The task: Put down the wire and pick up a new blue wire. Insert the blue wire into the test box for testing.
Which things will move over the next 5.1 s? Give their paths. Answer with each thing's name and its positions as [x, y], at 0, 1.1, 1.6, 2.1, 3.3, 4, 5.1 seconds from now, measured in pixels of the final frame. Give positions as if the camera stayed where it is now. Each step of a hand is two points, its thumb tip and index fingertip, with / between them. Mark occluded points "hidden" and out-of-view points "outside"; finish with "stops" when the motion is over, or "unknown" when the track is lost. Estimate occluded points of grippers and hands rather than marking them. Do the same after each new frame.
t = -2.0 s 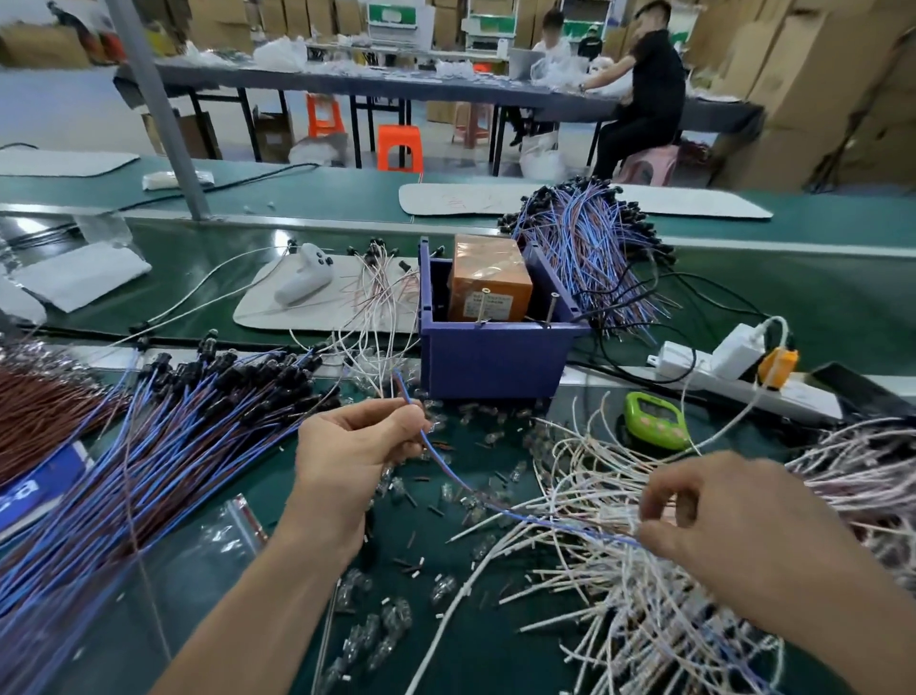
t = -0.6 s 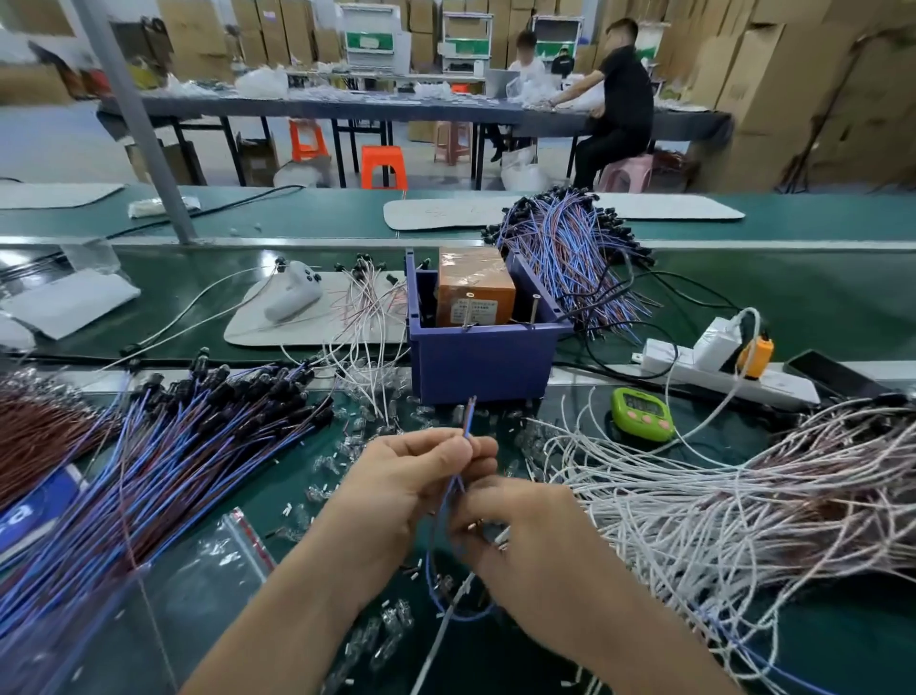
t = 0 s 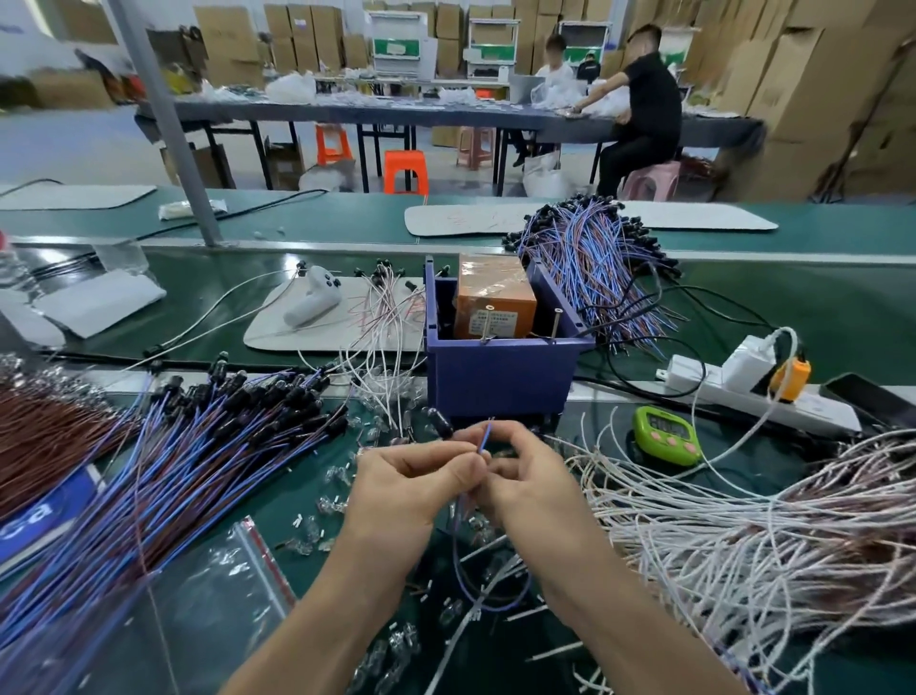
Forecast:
blue and brown wire with black lamp socket: [487, 606] [519, 551] [531, 528] [539, 534] [525, 527] [541, 504] [559, 510]
left hand: [488, 462]/[492, 450] [550, 421]/[524, 417] [483, 405]/[494, 410] [504, 434]/[515, 445] [451, 424]/[460, 417] [444, 421]/[451, 419] [468, 393]/[479, 398]
right hand: [464, 476]/[455, 440] [494, 445]/[507, 441] [530, 420]/[533, 413] [540, 416]/[548, 413] [606, 401]/[583, 436] [633, 400]/[661, 457] [561, 401]/[565, 410]

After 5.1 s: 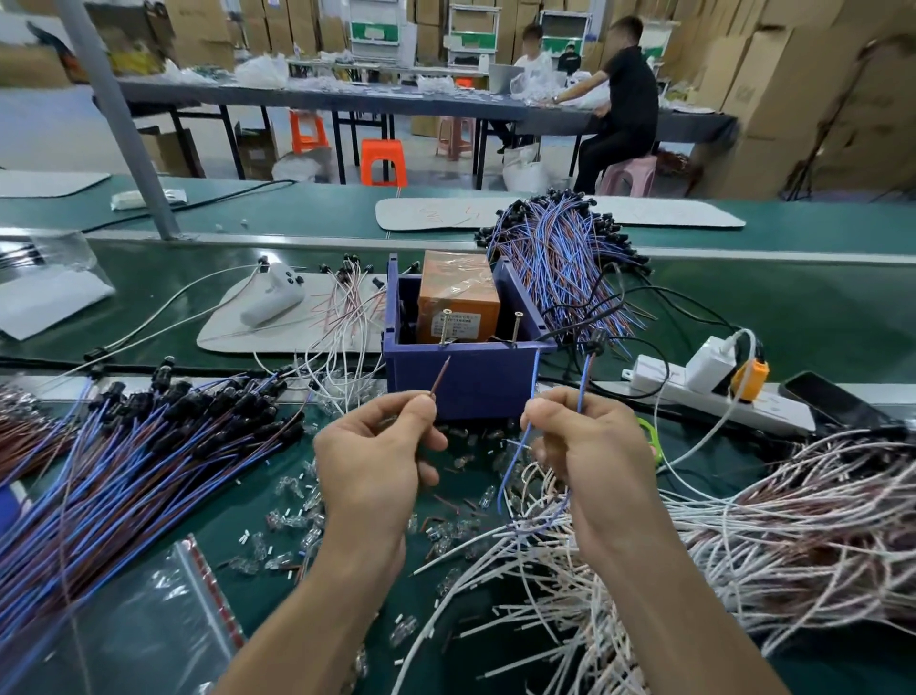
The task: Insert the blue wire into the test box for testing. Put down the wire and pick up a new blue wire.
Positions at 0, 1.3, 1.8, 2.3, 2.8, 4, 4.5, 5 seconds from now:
blue and brown wire with black lamp socket: [515, 523] [528, 484] [527, 483] [534, 489] [675, 581] outside outside hidden
left hand: [425, 401]/[435, 407] [425, 360]/[436, 371] [427, 359]/[438, 372] [411, 361]/[427, 379] [654, 459]/[671, 461] outside [646, 498]/[643, 521] [246, 469]/[284, 433]
right hand: [520, 409]/[521, 420] [533, 384]/[536, 397] [514, 382]/[518, 394] [546, 388]/[550, 399] [686, 403]/[660, 428] outside [651, 472]/[675, 539] [301, 461]/[277, 465]

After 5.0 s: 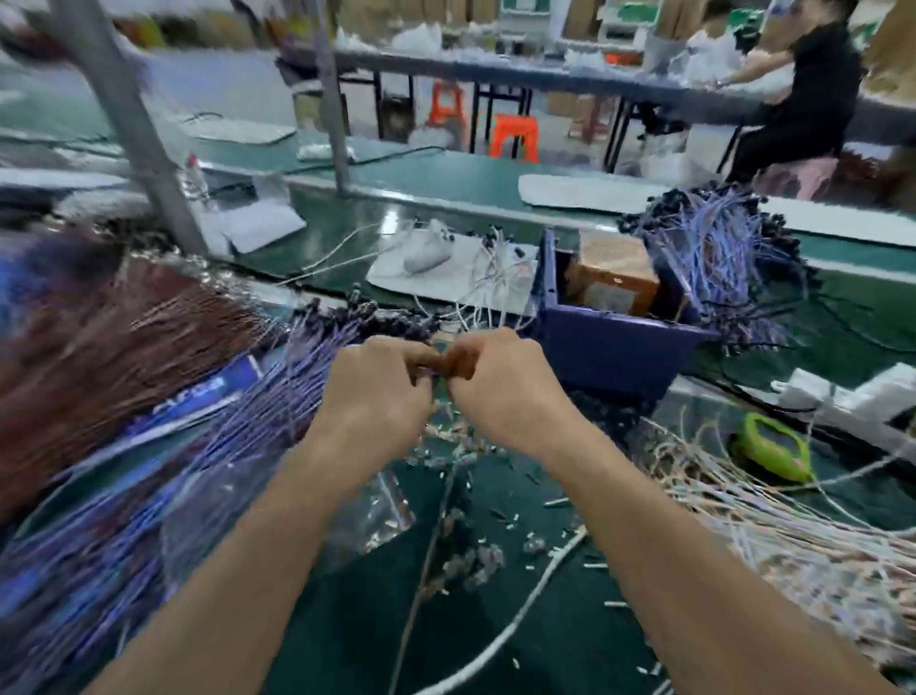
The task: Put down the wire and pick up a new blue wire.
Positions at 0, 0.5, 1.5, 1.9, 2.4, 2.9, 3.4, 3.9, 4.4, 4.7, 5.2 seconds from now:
blue and brown wire with black lamp socket: hidden hidden [438, 360] [581, 363] [697, 478] [605, 538] [571, 527] [576, 526] [584, 503] [583, 507] [585, 493]
left hand: [418, 379]/[451, 357] [363, 385]/[356, 359] [418, 386]/[429, 361] [432, 394]/[438, 374] [538, 425]/[563, 402] [550, 388]/[567, 368] [570, 381]/[563, 369] [556, 385]/[570, 381] [541, 359]/[546, 352] [542, 357]/[542, 356] [505, 355]/[515, 351]
right hand: [464, 381]/[445, 380] [417, 364]/[397, 358] [564, 310]/[562, 302] [782, 348]/[782, 336] [712, 328]/[689, 351] [590, 379]/[575, 384] [570, 399]/[573, 397] [571, 408]/[582, 411] [584, 421]/[602, 419] [581, 433]/[601, 427] [601, 410]/[616, 408]

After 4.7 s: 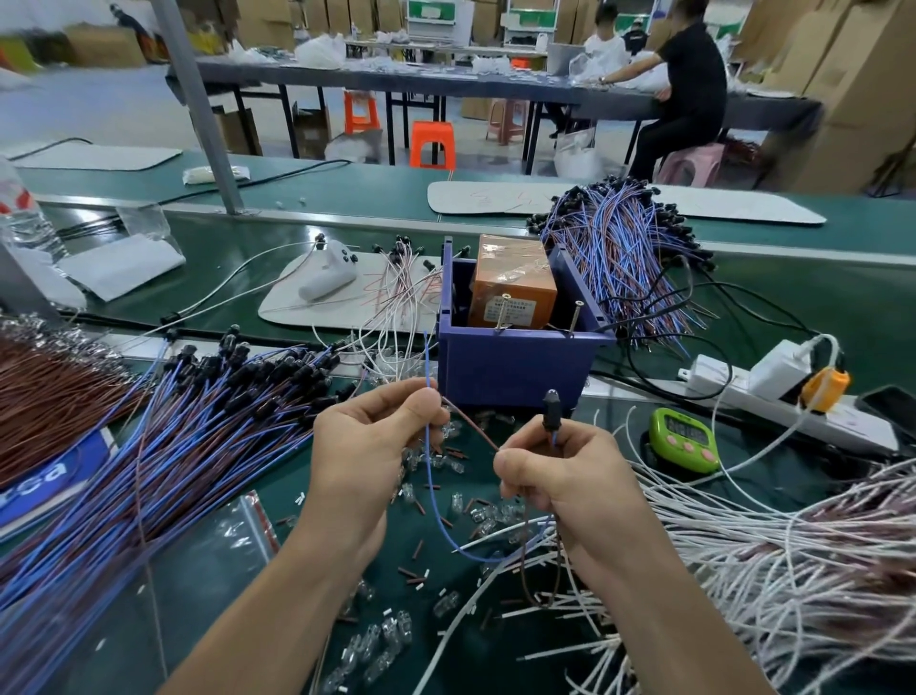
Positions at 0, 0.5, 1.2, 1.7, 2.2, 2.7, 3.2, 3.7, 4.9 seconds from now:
blue and brown wire with black lamp socket: [494, 562] [498, 541] [477, 581] [508, 532] [533, 482] [531, 498] stops
left hand: [435, 396]/[438, 392] [402, 393]/[410, 390] [467, 456]/[475, 464] [447, 427]/[464, 404] [452, 348]/[461, 341] [458, 361]/[462, 359] [471, 355]/[478, 337] [475, 359]/[481, 344] [478, 359]/[486, 343]
right hand: [489, 471]/[505, 466] [509, 441]/[519, 442] [514, 431]/[519, 432] [556, 403]/[539, 404] [606, 394]/[607, 397] [595, 404]/[610, 411] [588, 405]/[604, 415] [595, 392]/[609, 396] [569, 393]/[572, 393]

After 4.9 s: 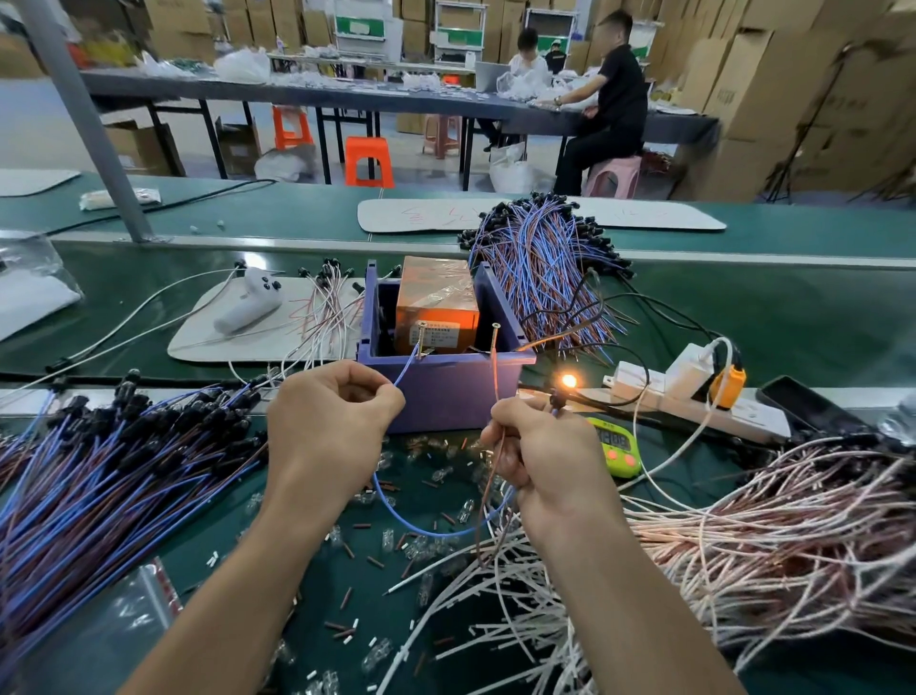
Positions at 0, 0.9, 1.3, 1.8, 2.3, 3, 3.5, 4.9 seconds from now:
blue and brown wire with black lamp socket: [458, 533] [669, 528] [809, 553] outside outside outside outside hidden
left hand: [398, 390]/[403, 374] [651, 503]/[664, 530] [627, 433]/[672, 479] [653, 611]/[701, 631] outside outside [738, 586]/[787, 597] [139, 470]/[128, 435]
right hand: [493, 415]/[494, 417] [657, 442]/[651, 448] outside/[886, 474] outside outside [823, 648]/[826, 662] [734, 575]/[725, 578] [251, 416]/[221, 438]

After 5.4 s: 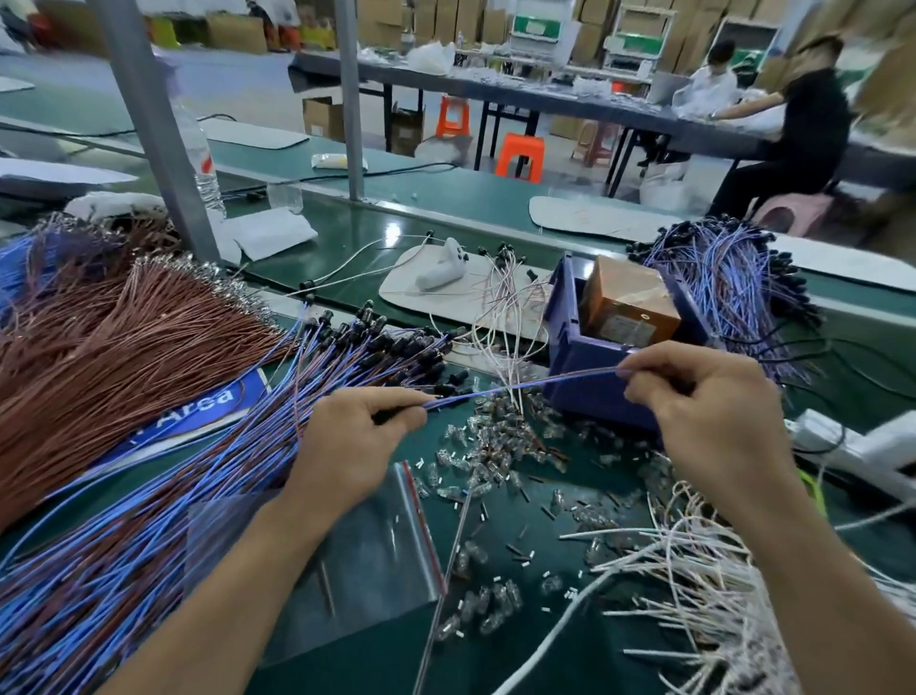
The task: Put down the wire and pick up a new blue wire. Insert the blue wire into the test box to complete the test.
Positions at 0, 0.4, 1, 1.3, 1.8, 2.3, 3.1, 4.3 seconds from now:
blue and brown wire with black lamp socket: [465, 397] [563, 419] [653, 408] [678, 549] [637, 579] [644, 566] [652, 608] [641, 546]
left hand: [425, 414]/[437, 397] [399, 390]/[401, 382] [477, 365]/[479, 364] [606, 397]/[611, 377] [632, 431]/[627, 437] [641, 421]/[637, 422] [570, 380]/[571, 381] [590, 388]/[597, 394]
right hand: [626, 379]/[614, 376] [734, 477]/[728, 458] [842, 429]/[825, 397] [752, 382]/[746, 407] [638, 431]/[631, 430] [606, 443]/[619, 436] [597, 485]/[607, 480] [666, 429]/[679, 434]

